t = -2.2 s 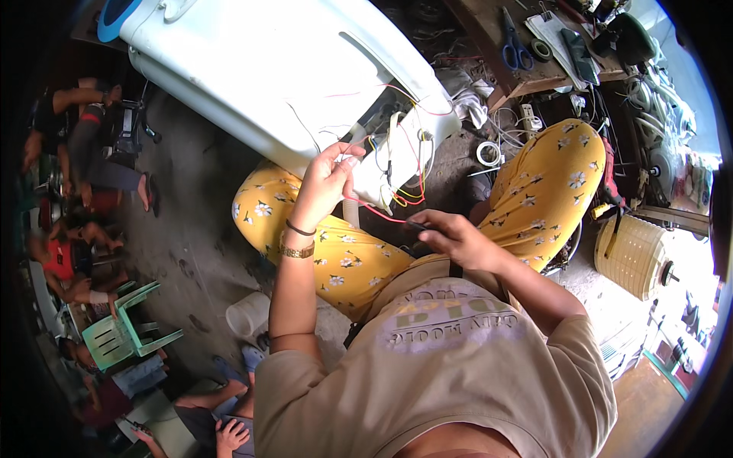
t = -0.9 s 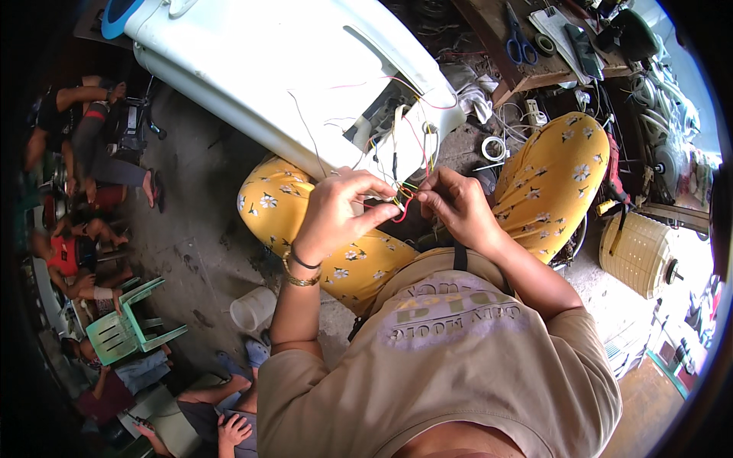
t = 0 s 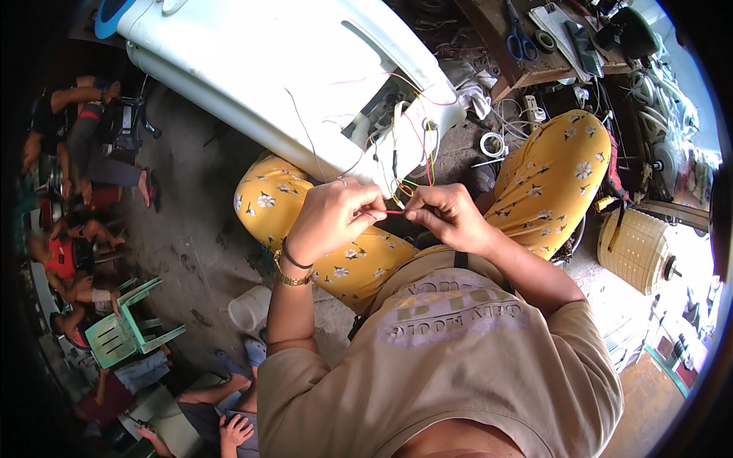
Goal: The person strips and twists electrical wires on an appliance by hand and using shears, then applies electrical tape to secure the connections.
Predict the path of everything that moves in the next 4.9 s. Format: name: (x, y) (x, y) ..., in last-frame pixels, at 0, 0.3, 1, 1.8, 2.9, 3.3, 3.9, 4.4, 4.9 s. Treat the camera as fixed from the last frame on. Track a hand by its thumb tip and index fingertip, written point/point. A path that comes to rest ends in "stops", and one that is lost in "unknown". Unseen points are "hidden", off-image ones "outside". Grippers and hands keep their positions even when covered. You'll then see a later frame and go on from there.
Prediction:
red wire with black fuse holder: (391, 212) (362, 207) (377, 177) (386, 163) (385, 159) (362, 128) (384, 97) (336, 110) (354, 126)
bunch of red and yellow appliance wires: (412, 172) (415, 175) (422, 173) (433, 160) (422, 166) (434, 126) (435, 127) (427, 157) (418, 151)
left hand: (382, 215)/(374, 208) (348, 198)/(342, 197) (376, 144)/(376, 145) (379, 120)/(377, 132) (379, 122)/(377, 119) (331, 74)/(340, 74) (330, 57)/(342, 53) (282, 53)/(299, 50) (337, 62)/(342, 68)
right hand: (410, 214)/(412, 214) (403, 216)/(405, 204) (424, 204)/(428, 199) (460, 183)/(451, 175) (457, 176)/(459, 180) (502, 108)/(502, 101) (497, 109)/(494, 103) (498, 129)/(487, 117) (456, 91)/(455, 87)

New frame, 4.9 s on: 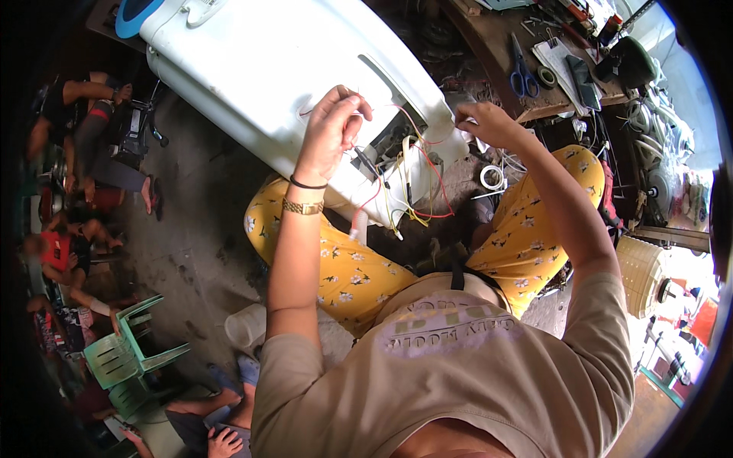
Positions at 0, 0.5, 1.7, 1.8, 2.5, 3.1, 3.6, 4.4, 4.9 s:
red wire with black fuse holder: (365, 160) (371, 180) (374, 165) (374, 165) (379, 169) (375, 172) (378, 175) (381, 173) (374, 167)
left hand: (353, 97)/(357, 103) (386, 106)/(386, 111) (371, 99)/(362, 107) (371, 98)/(363, 106) (400, 126)/(403, 123) (393, 124)/(403, 125) (389, 121)/(400, 127) (396, 125)/(393, 121) (389, 121)/(386, 124)
right hand: (461, 127)/(460, 122) (410, 109)/(408, 102) (407, 113)/(406, 102) (407, 114)/(405, 103) (410, 113)/(406, 108) (404, 117)/(402, 115) (405, 126)/(402, 121) (411, 125)/(412, 128) (407, 129)/(403, 108)

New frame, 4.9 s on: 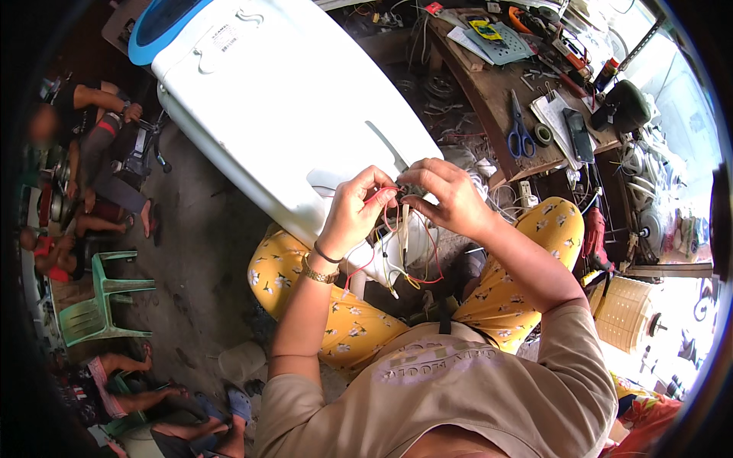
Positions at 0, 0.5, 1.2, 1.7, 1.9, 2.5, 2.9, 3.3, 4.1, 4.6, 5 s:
left hand: (392, 190)/(389, 192) (389, 191)/(393, 192) (391, 186)/(393, 193) (398, 197)/(402, 204) (397, 192)/(393, 191) (396, 196)/(392, 198) (391, 188)/(387, 188) (395, 185)/(390, 185) (400, 195)/(401, 193) (399, 193)/(402, 194) (403, 188)/(404, 189)
right hand: (409, 199)/(407, 180) (410, 189)/(412, 199) (409, 196)/(415, 186) (415, 195)/(419, 188) (409, 190)/(412, 193) (413, 196)/(416, 188) (407, 191)/(413, 182) (411, 186)/(408, 194) (410, 185)/(413, 180) (404, 194)/(403, 183) (404, 190)/(400, 184)

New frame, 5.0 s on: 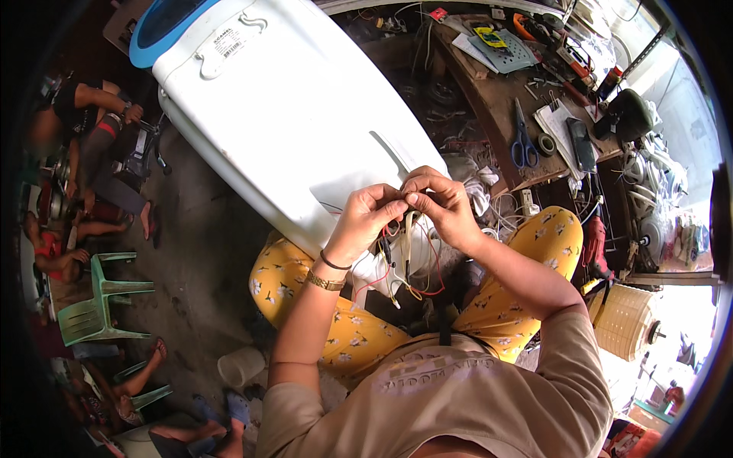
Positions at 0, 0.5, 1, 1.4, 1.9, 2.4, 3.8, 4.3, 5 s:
red wire with black fuse holder: (387, 250) (388, 251) (412, 207) (393, 233) (405, 240) (383, 239) (360, 227) (369, 230) (388, 229)
roll of black electrical tape: (546, 144) (546, 144) (546, 144) (546, 144) (546, 144) (546, 144) (545, 144) (402, 153) (417, 168)
left hand: (406, 201)/(407, 201) (404, 202)/(408, 200) (350, 174)/(361, 166) (401, 197)/(404, 194) (411, 203)/(407, 200) (385, 195)/(386, 193) (355, 177)/(354, 184) (371, 170)/(368, 170) (394, 174)/(389, 170)
right hand: (406, 202)/(403, 196) (410, 197)/(409, 195) (440, 152)/(437, 155) (419, 173)/(416, 177) (416, 183)/(414, 185) (448, 159)/(445, 148) (547, 153)/(546, 140) (415, 177)/(421, 165) (416, 183)/(420, 151)

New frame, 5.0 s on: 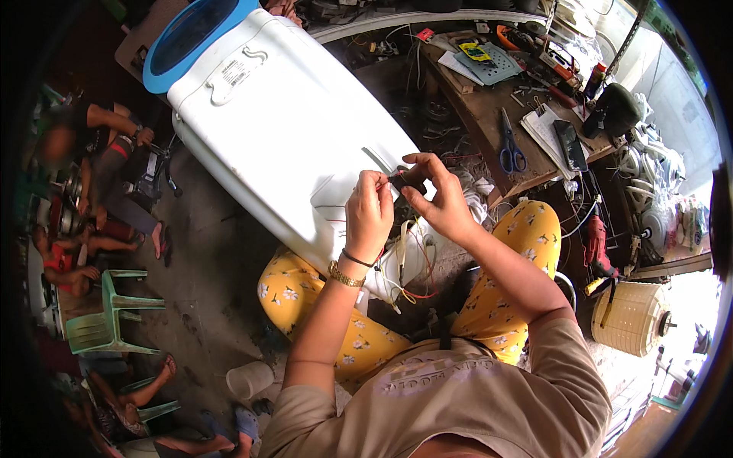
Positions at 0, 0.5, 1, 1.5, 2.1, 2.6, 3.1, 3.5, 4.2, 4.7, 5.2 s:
red wire with black fuse holder: (383, 235) (396, 206) (384, 204) (387, 209) (373, 237) (383, 254) (388, 201) (396, 197) (387, 202) (394, 234) (389, 243)
roll of black electrical tape: (410, 180) (410, 194) (409, 193) (392, 159) (399, 200) (403, 204) (410, 179) (401, 165) (397, 210) (402, 187) (409, 208)
left hand: (386, 185)/(382, 181) (394, 195)/(390, 186) (394, 191)/(390, 187) (391, 188)/(384, 188) (372, 198)/(374, 198) (379, 198)/(387, 195) (395, 199)/(396, 194) (392, 199)/(391, 200) (383, 199)/(387, 198) (390, 198)/(384, 196) (392, 204)/(395, 201)
right hand: (405, 191)/(408, 162) (406, 185)/(411, 181) (402, 190)/(404, 178) (417, 191)/(421, 130) (405, 217)/(396, 189) (396, 215)/(403, 199) (400, 201)/(401, 186) (406, 197)/(394, 174) (428, 211)/(412, 178) (417, 210)/(414, 168) (406, 215)/(403, 187)

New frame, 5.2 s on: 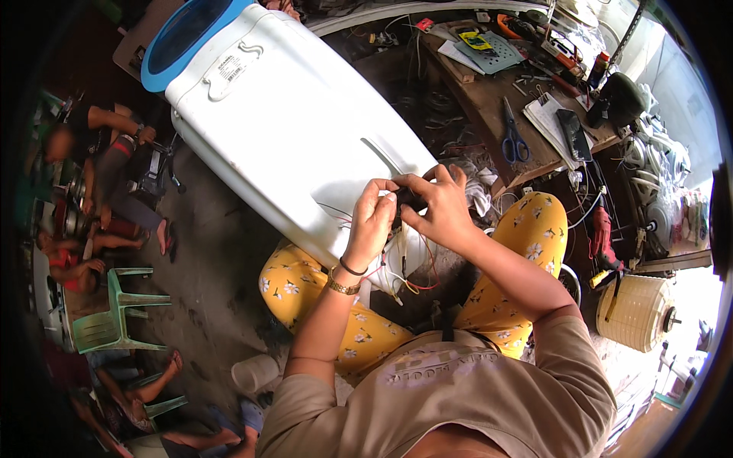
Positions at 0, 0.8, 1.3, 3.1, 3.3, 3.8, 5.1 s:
red wire with black fuse holder: (389, 235) (376, 237) (396, 207) (374, 204) (368, 223) (379, 201) (384, 216)
roll of black electrical tape: (410, 199) (399, 204) (412, 149) (416, 178) (405, 220) (420, 167) (429, 205)
left hand: (391, 195)/(395, 192) (377, 183)/(374, 180) (402, 200)/(397, 195) (388, 190)/(380, 191) (382, 186)/(383, 185) (390, 194)/(384, 195) (344, 182)/(354, 174)
right hand: (406, 206)/(402, 178) (435, 222)/(419, 192) (440, 181)/(436, 148) (450, 221)/(447, 179) (442, 238)/(427, 216) (429, 207)/(444, 142) (421, 186)/(424, 194)

